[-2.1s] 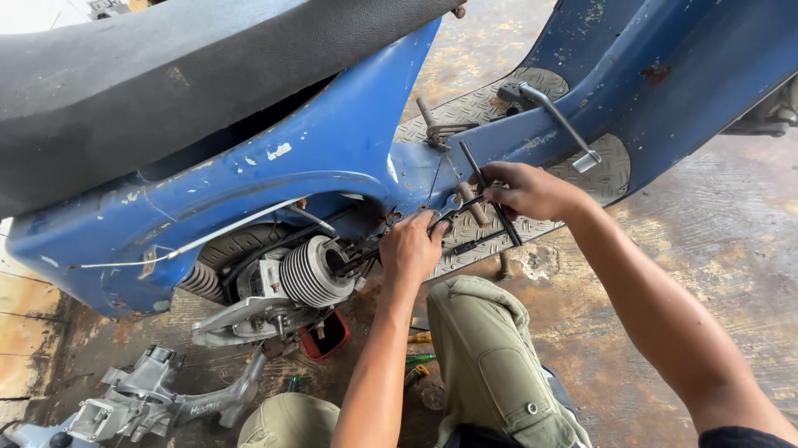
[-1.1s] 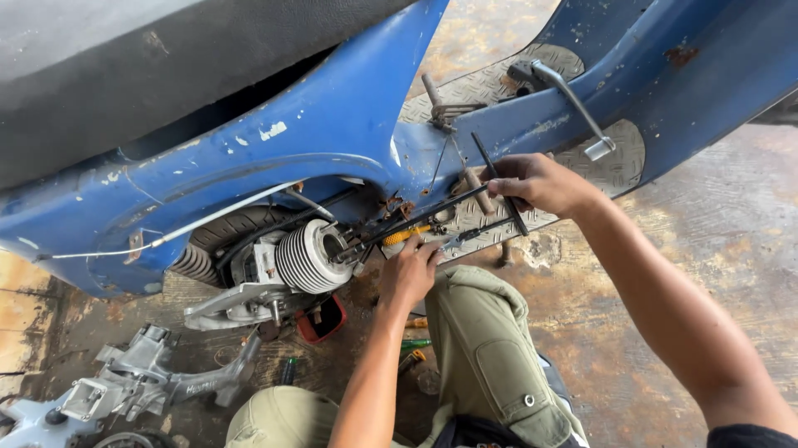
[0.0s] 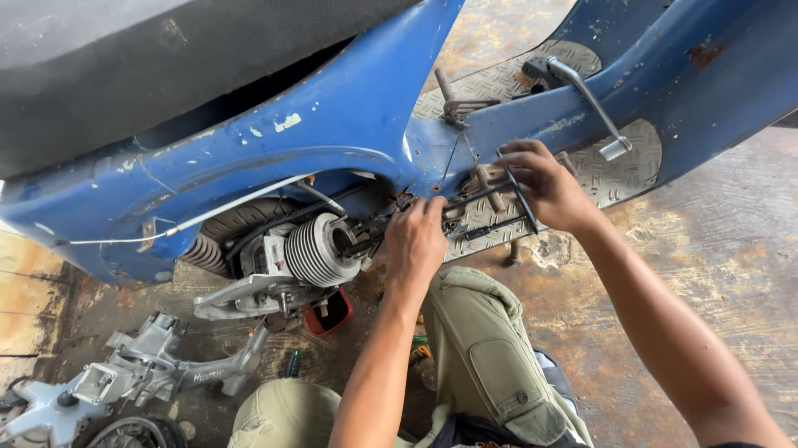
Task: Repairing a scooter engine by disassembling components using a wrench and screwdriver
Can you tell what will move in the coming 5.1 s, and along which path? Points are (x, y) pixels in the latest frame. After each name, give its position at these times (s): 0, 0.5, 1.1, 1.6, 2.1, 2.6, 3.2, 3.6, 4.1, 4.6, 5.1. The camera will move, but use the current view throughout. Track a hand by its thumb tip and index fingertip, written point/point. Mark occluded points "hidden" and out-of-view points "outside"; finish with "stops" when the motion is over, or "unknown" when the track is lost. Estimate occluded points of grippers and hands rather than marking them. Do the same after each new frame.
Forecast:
left hand: (435, 213)/(444, 201) (439, 211)/(441, 200) (439, 213)/(441, 205) (437, 213)/(438, 206) (437, 214)/(435, 206) (436, 217)/(435, 209) (438, 214)/(433, 209) (414, 235)/(401, 215) (420, 221)/(424, 209) (426, 221)/(425, 209) (427, 220)/(428, 213)
right hand: (509, 185)/(500, 174) (500, 178)/(493, 166) (517, 161)/(507, 153) (509, 182)/(499, 173) (504, 179)/(498, 175) (499, 187)/(496, 177) (507, 157)/(499, 190) (510, 152)/(502, 181) (506, 183)/(489, 182) (503, 188)/(495, 176) (513, 159)/(512, 180)

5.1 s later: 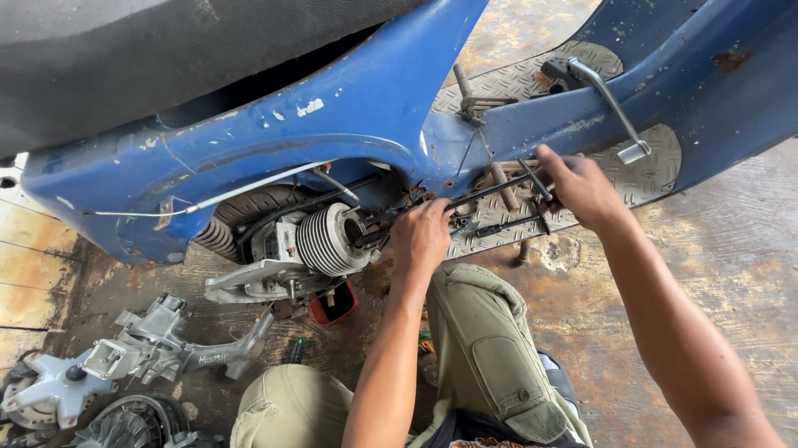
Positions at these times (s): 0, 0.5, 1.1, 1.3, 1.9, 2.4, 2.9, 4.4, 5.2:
left hand: (448, 212)/(449, 205) (451, 211)/(449, 204) (454, 213)/(451, 206) (453, 212)/(451, 205) (455, 210)/(452, 204) (464, 210)/(459, 204) (476, 206)/(472, 198) (468, 204)/(465, 198) (464, 204)/(460, 198)
right hand: (540, 154)/(536, 176) (534, 177)/(522, 173) (529, 185)/(522, 170) (529, 182)/(521, 174) (523, 187)/(524, 187) (526, 184)/(522, 175) (530, 180)/(525, 173) (540, 152)/(535, 149) (529, 179)/(524, 165)

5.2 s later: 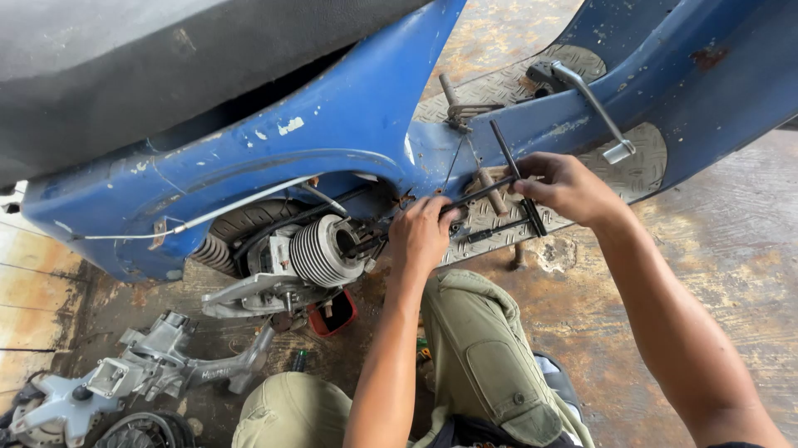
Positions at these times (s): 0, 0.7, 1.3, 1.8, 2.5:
left hand: (452, 211)/(448, 205) (444, 218)/(442, 211) (435, 222)/(439, 213) (432, 221)/(432, 214) (425, 218)/(421, 212)
right hand: (514, 185)/(509, 171) (518, 188)/(509, 154) (523, 172)/(509, 157) (479, 210)/(481, 207) (475, 188)/(469, 178)

